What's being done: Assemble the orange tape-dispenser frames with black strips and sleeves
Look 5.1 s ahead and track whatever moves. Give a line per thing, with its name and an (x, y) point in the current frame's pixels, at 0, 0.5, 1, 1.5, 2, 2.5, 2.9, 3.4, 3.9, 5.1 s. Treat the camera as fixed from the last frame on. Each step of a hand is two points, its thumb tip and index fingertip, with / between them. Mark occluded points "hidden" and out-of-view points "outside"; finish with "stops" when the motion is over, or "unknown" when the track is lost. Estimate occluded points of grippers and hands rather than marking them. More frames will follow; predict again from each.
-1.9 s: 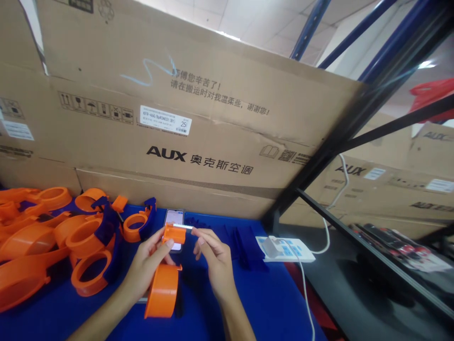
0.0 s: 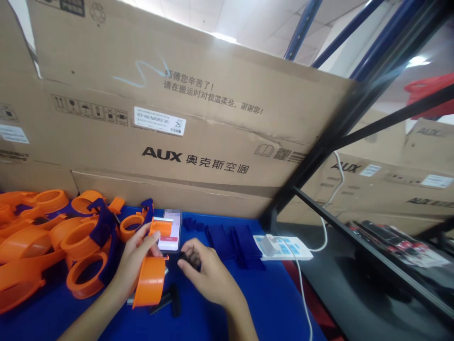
orange tape-dispenser frame: (150, 272) (162, 286) (163, 292) (165, 290) (156, 286) (156, 286) (157, 288) (158, 290) stops
silver metal blade strip: (162, 220) (172, 230) (170, 230) (167, 231) (165, 231) (163, 230) hidden hidden hidden hidden
black plastic sleeve: (189, 259) (186, 240) (177, 239) (176, 238) (169, 236) (166, 235) (169, 239) stops
small blue plastic clip: hidden hidden hidden hidden hidden hidden hidden (193, 237) (182, 239) (176, 243)
left hand: (160, 231)/(160, 232) (173, 242)/(174, 235) (176, 246)/(177, 238) (177, 246)/(178, 237) (163, 232)/(164, 246) (163, 231)/(161, 246) (166, 235)/(164, 245) (165, 233)/(167, 248) stops
right hand: (183, 260)/(181, 254) (187, 244)/(183, 235) (183, 245)/(178, 237) (183, 245)/(177, 237) (188, 243)/(181, 237) (197, 270)/(195, 264) (184, 260)/(181, 257) (190, 238)/(191, 230) (182, 246)/(189, 246) (179, 250)/(178, 246)

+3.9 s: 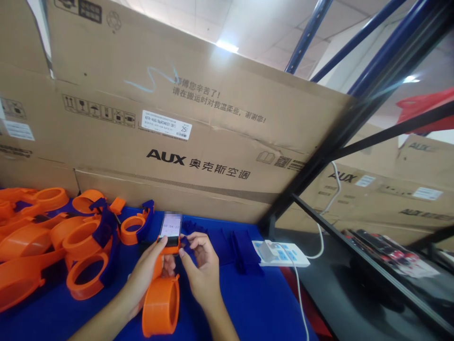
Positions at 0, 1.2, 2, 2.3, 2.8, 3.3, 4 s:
small blue plastic clip: (184, 242) (179, 246) (180, 248) (181, 249) (178, 251) stops
left hand: (168, 237)/(173, 251) (167, 236)/(172, 252) (168, 235)/(169, 242) (168, 236)/(170, 245) (173, 241)/(174, 248) (173, 246)/(173, 250) (170, 249)/(171, 250)
right hand: (184, 249)/(191, 249) (182, 253)/(181, 249) (182, 251)/(181, 241) (185, 251)/(182, 243) (183, 254)/(179, 250) (183, 255)/(180, 245) (180, 257)/(177, 248)

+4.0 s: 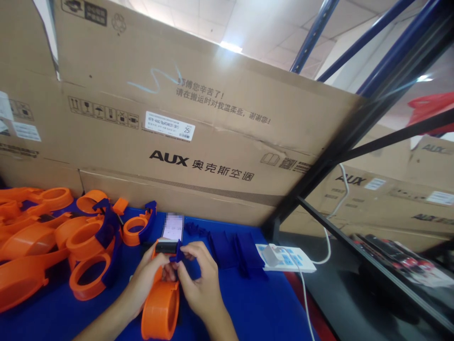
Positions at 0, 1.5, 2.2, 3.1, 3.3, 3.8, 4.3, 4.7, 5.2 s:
orange tape-dispenser frame: (160, 301) (171, 302) (172, 308) (165, 310) (163, 290) (161, 290) (163, 292) (165, 282) (173, 279)
black plastic sleeve: (166, 247) (180, 251) (183, 254) hidden hidden hidden hidden hidden hidden
small blue plastic clip: (177, 254) (185, 261) (186, 264) (179, 257) (162, 241) (157, 237) (161, 240) (155, 236) (162, 239)
blue plastic guard cover: (223, 248) (223, 248) (223, 248) (223, 248) (223, 248) (221, 247) (217, 240) (185, 253) (184, 248)
left hand: (172, 251)/(173, 252) (182, 266)/(186, 242) (184, 267)/(190, 243) (183, 260)/(185, 245) (165, 239)/(177, 242) (161, 236)/(172, 245) (164, 239)/(174, 250) (158, 235)/(174, 236) (168, 240)/(170, 233)
right hand: (182, 260)/(179, 251) (185, 264)/(184, 253) (184, 263)/(188, 262) (186, 250)/(183, 257) (207, 239)/(206, 236) (224, 251)/(230, 239) (222, 235)/(221, 232) (184, 258)/(184, 247) (186, 252)/(187, 241)

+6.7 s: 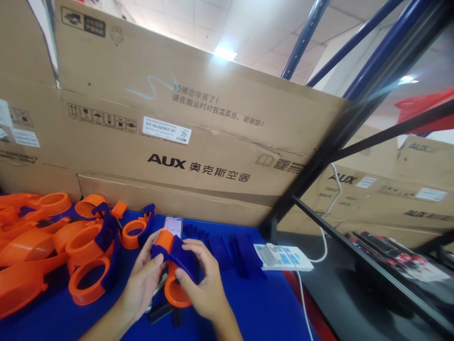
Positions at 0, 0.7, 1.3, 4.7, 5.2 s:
orange tape-dispenser frame: (175, 273) (167, 255) (178, 257) outside outside
blue plastic guard cover: (183, 258) (173, 269) (186, 258) (34, 333) (34, 333)
left hand: (161, 250)/(158, 226) (164, 259)/(156, 240) (157, 249)/(162, 230) unknown
right hand: (179, 270)/(182, 247) (170, 288)/(168, 265) (184, 269)/(187, 245) (188, 255)/(186, 260) (185, 256)/(183, 262)

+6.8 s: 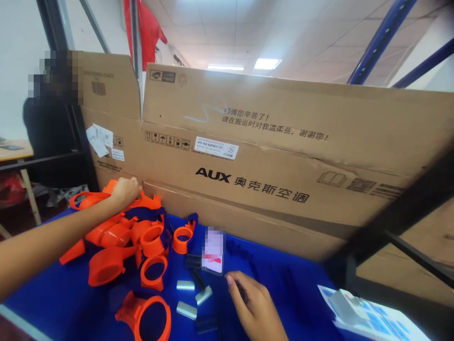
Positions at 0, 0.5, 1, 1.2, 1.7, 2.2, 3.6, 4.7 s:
orange tape-dispenser frame: (138, 202) (160, 216) (182, 330) (164, 303) (161, 250) (189, 305) (231, 263) (202, 251)
orange tape-dispenser frame: hidden (118, 251) (143, 320) outside (159, 294) outside (115, 289) (115, 289)
left hand: (144, 194)/(145, 186) (142, 218)/(126, 231) outside (165, 301)/(157, 319) (158, 263)/(155, 272) (185, 307)/(189, 326) unknown
right hand: (229, 278)/(223, 280) (212, 298)/(211, 301) (229, 278)/(225, 290) (226, 279)/(223, 291) (227, 278)/(223, 289) outside/(189, 288) (231, 276)/(241, 252) (213, 302)/(206, 293)

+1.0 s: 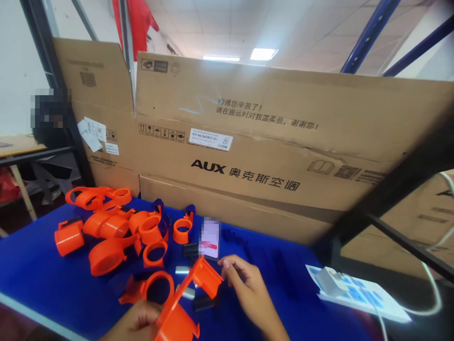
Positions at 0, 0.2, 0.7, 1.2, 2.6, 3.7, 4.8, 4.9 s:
orange tape-dispenser frame: (181, 308) (164, 286) (160, 240) (187, 286) (226, 249) (199, 239) (202, 280) (201, 281)
orange tape-dispenser frame: (144, 301) (159, 333) (159, 279) (165, 327) (117, 276) stops
silver metal blade strip: (201, 280) (201, 280) (201, 280) (201, 280) (201, 280) (201, 283) (231, 246) (232, 246)
left hand: (172, 317)/outside (164, 284)/(157, 301) (157, 251)/(154, 259) (183, 288)/(187, 304) unknown
right hand: (224, 261)/(220, 272) (221, 263)/(218, 273) (222, 261)/(218, 272) (204, 328)/(186, 271) (226, 260)/(236, 238) (210, 284)/(203, 277) (240, 249)/(239, 253) (241, 248)/(239, 251)

